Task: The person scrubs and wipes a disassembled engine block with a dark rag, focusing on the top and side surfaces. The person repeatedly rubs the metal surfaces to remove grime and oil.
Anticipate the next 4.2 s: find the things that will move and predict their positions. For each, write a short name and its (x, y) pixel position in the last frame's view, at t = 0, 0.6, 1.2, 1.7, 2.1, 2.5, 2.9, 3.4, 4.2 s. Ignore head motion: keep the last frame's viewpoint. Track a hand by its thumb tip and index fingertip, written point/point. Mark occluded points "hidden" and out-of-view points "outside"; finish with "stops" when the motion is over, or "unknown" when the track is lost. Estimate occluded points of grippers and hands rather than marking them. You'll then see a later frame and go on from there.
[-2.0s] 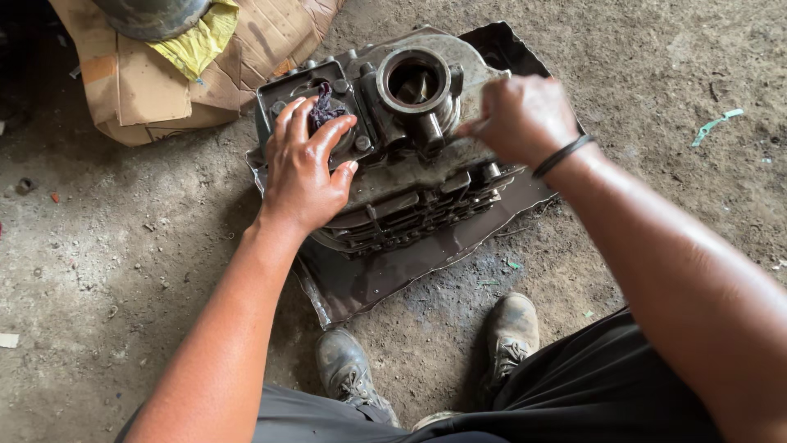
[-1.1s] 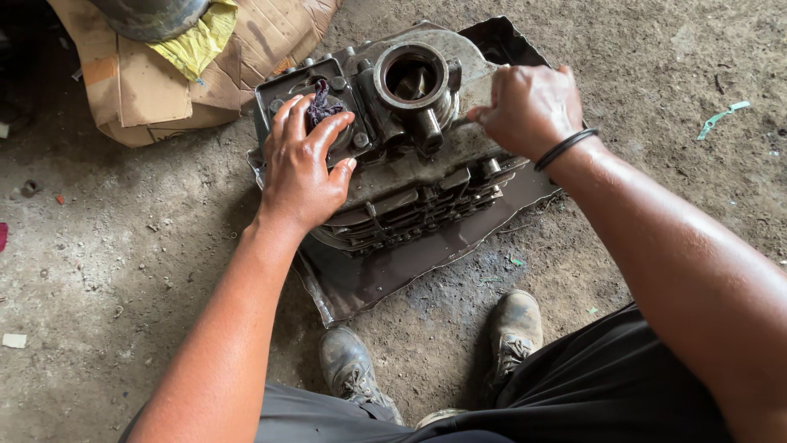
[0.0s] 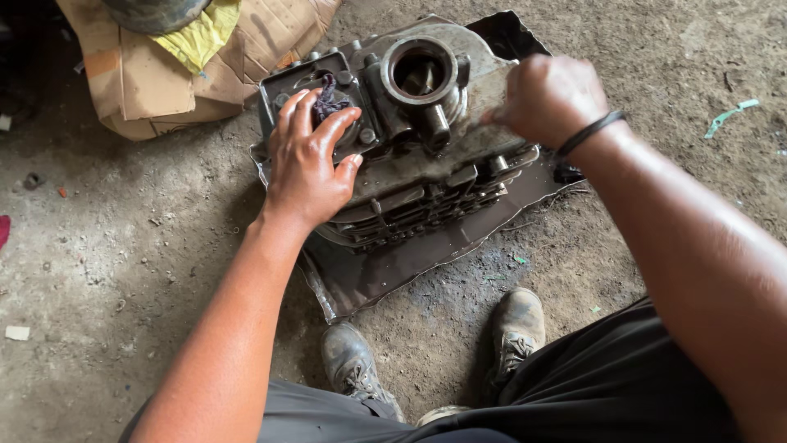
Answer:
thin dark-handled brush: (472, 128) (469, 144) (463, 142) (478, 125) (453, 145) (467, 129) (452, 138) (460, 132) (469, 134)
right hand: (469, 123)/(517, 123) (480, 136)/(541, 133) (475, 131)/(532, 124) (476, 122)/(535, 122) (474, 131)/(521, 127) (477, 122)/(535, 120) (474, 119)/(515, 120) (477, 123)/(522, 124) (476, 126)/(531, 133)

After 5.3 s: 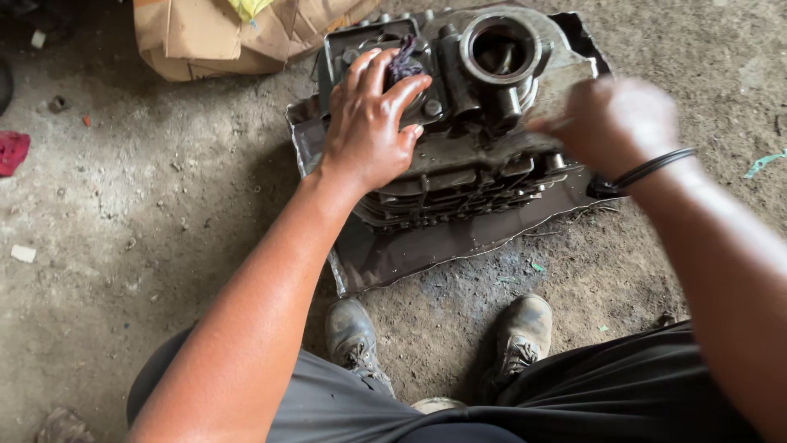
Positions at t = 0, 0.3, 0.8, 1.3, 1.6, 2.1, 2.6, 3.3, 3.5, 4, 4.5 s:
thin dark-handled brush: (514, 132) (519, 134) (513, 141) (502, 135) (507, 133) (538, 110) (531, 108) (528, 108) (527, 104) (518, 116) (522, 111)
right hand: (535, 130)/(593, 149) (546, 130)/(588, 157) (525, 137)/(552, 156) (523, 127)/(557, 140) (529, 121)/(564, 133) (541, 103)/(575, 117) (547, 101)/(587, 121) (537, 103)/(574, 127) (540, 106)/(575, 127) (531, 106)/(562, 123) (536, 101)/(572, 112)

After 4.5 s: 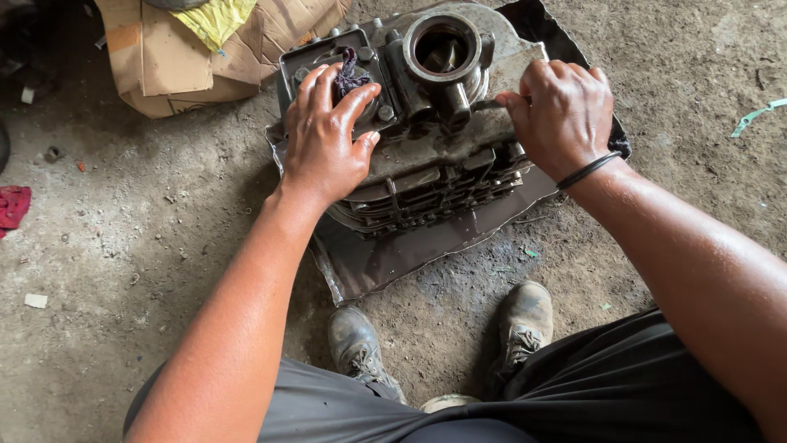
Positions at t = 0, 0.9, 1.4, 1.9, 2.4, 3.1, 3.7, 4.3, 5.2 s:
thin dark-handled brush: (484, 105) (490, 96) (493, 92) (491, 91) (492, 89) (495, 89) (477, 105) (486, 93) (476, 103)
right hand: (497, 94)/(535, 100) (504, 88)/(511, 95) (507, 81)/(510, 95) (502, 81)/(505, 96) (506, 80)/(508, 99) (508, 81)/(509, 96) (500, 88)/(505, 103) (510, 79)/(507, 99) (514, 77)/(511, 96)

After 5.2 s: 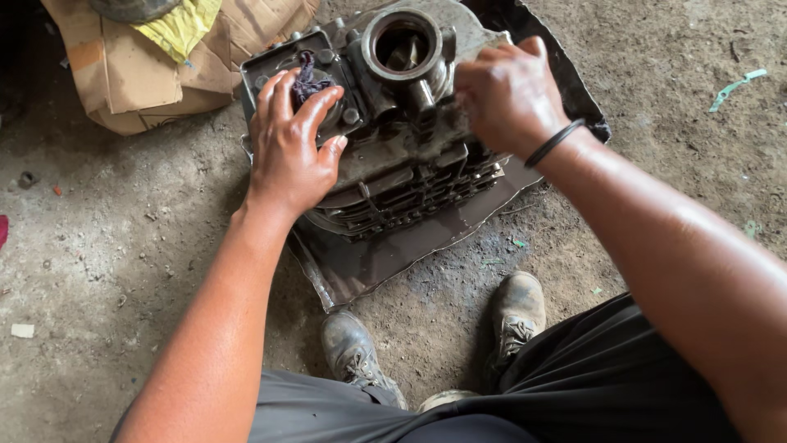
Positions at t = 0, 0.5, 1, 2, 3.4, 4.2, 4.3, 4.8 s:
thin dark-handled brush: (446, 100) (447, 94) (445, 90) (436, 109) (455, 91) (461, 85) (443, 96) (437, 108)
right hand: (482, 70)/(480, 90) (482, 71)/(479, 89) (479, 68)/(479, 87) (468, 85)/(470, 98) (475, 73)/(479, 94) (476, 78)/(471, 91) stops

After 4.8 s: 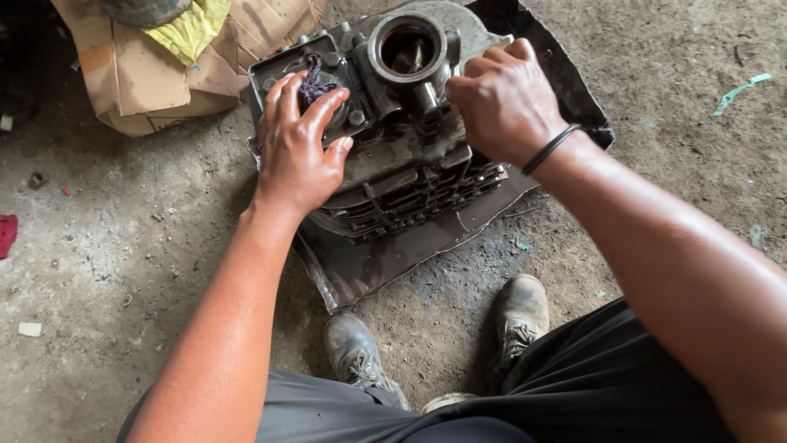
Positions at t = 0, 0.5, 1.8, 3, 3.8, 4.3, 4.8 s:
thin dark-handled brush: (444, 108) (441, 110) (443, 109) (458, 145) (431, 159) hidden hidden
left hand: (349, 141)/(343, 91) (347, 142)/(343, 92) (346, 141)/(344, 90) (351, 143)/(345, 92) (354, 144)/(347, 94) (362, 129)/(354, 94) (412, 111)/(403, 76)
right hand: (478, 82)/(481, 98) (472, 79)/(471, 90) (479, 87)/(474, 100) (479, 96)/(475, 105) (455, 138)/(466, 144) unknown

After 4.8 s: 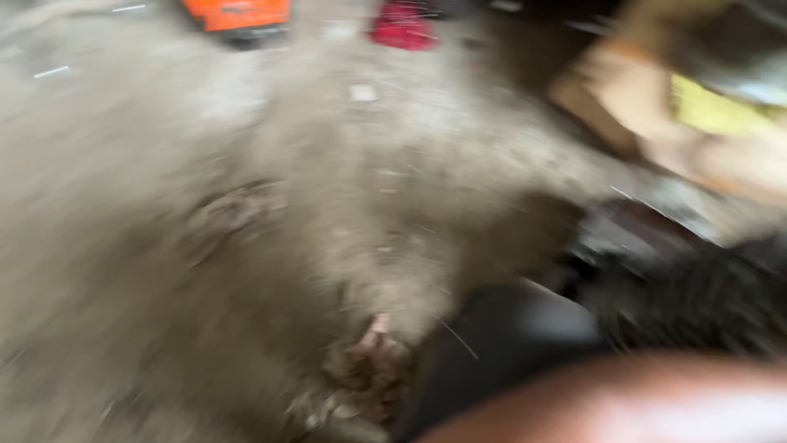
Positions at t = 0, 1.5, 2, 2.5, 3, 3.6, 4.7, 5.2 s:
dark purple rag: hidden (781, 237) outside outside outside outside stops
thin dark-handled brush: hidden outside (786, 374) (771, 370) (758, 367) (765, 327) stops
left hand: (737, 286)/(759, 261) (756, 278)/outside outside outside outside outside outside outside

